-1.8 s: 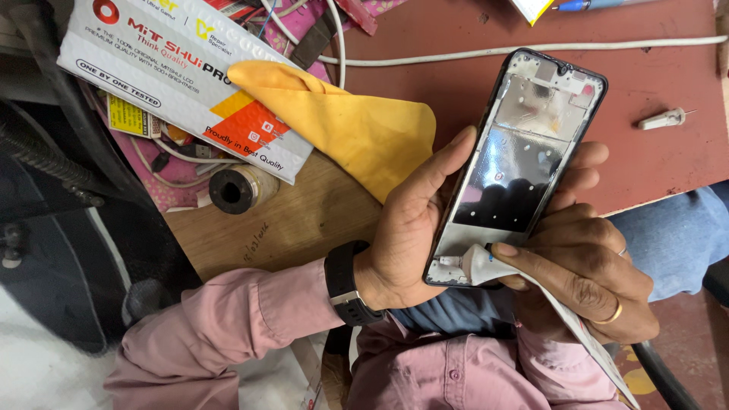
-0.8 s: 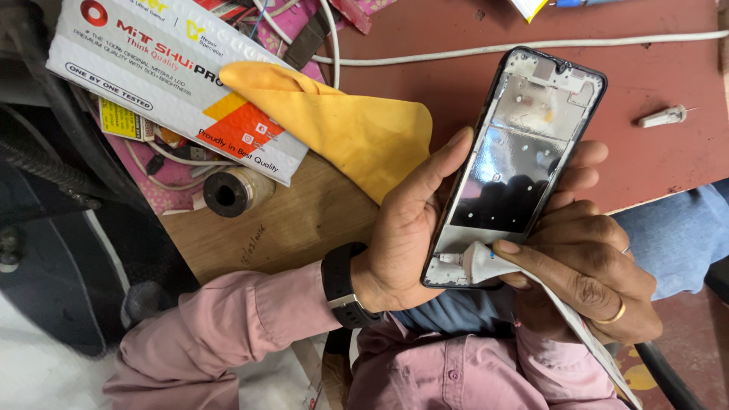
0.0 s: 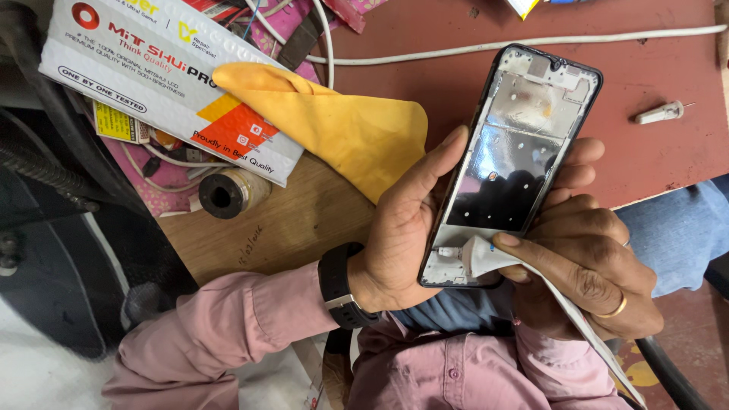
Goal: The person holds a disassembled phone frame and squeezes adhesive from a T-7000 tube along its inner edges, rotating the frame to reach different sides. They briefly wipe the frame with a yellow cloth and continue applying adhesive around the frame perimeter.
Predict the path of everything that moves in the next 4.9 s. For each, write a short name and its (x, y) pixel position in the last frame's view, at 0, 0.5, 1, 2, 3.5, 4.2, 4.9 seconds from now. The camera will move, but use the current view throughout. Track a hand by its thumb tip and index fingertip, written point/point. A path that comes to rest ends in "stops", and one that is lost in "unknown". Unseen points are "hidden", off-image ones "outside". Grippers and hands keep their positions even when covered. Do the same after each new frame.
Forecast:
disassembled phone frame: (510, 166) (517, 163) (517, 166) (521, 166) (518, 171) (523, 169) (528, 164)
white T-7000 adhesive tube: (548, 287) (557, 281) (562, 282) (567, 280) (574, 278) (585, 271) (585, 262)
right hand: (477, 247)/(510, 231) (483, 248)/(520, 226) (488, 260)/(527, 220) (493, 251)/(531, 217) (494, 222)/(538, 212) (506, 221)/(545, 210) (508, 216)/(550, 197)

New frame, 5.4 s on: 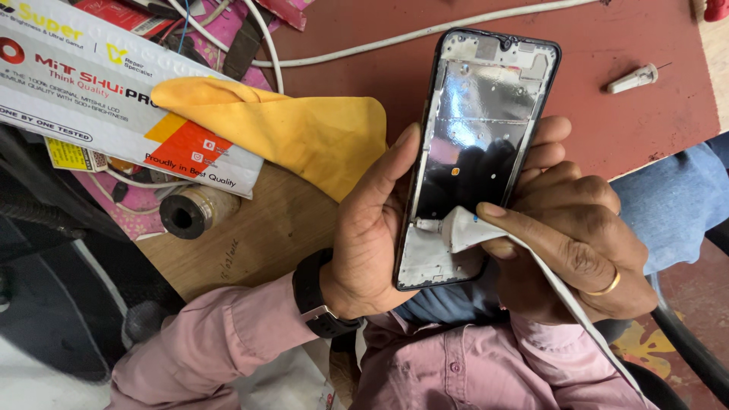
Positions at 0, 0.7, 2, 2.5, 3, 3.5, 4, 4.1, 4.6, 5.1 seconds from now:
disassembled phone frame: (476, 161) (470, 166) (609, 382) (473, 189) (487, 180) (489, 192) (496, 192) (495, 193) (498, 191) (499, 187)
white T-7000 adhesive tube: (544, 271) (613, 258) outside (687, 317) (538, 295) (536, 328) (546, 318) stops
left hand: (404, 123)/(524, 112) (401, 133)/(514, 111) (461, 332)/(704, 283) (383, 183)/(487, 184) (412, 178)/(475, 185) (412, 184)/(489, 176) (413, 188)/(484, 187) (413, 187)/(484, 188) (418, 183)/(490, 183) (419, 186)/(489, 189)
right hand: (464, 228)/(503, 206) (554, 265)/(552, 221) outside (615, 282)/(629, 241) (461, 256)/(447, 216) (437, 292)/(428, 231) (470, 298)/(458, 235) (461, 298)/(451, 235) (465, 292)/(460, 230) (462, 290)/(455, 225)

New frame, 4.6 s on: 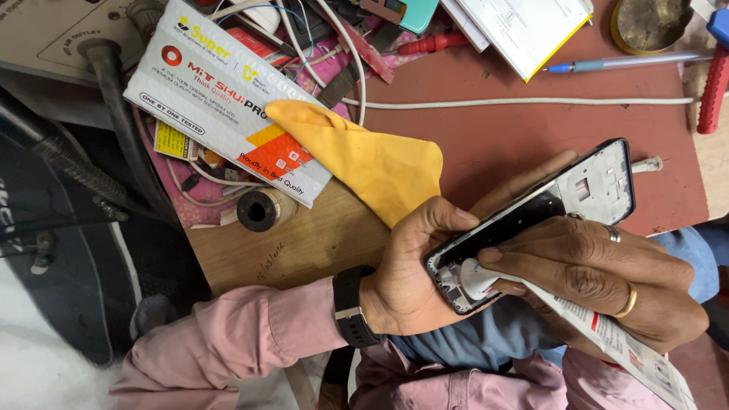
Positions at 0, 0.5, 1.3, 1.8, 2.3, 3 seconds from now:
white T-7000 adhesive tube: (572, 312) (573, 310) (577, 311) (583, 314) (582, 313) (596, 317)
right hand: (506, 292)/(512, 240) (505, 289)/(511, 235) (529, 302)/(519, 238) (524, 295)/(521, 235) (533, 301)/(524, 241) (507, 277)/(520, 236)

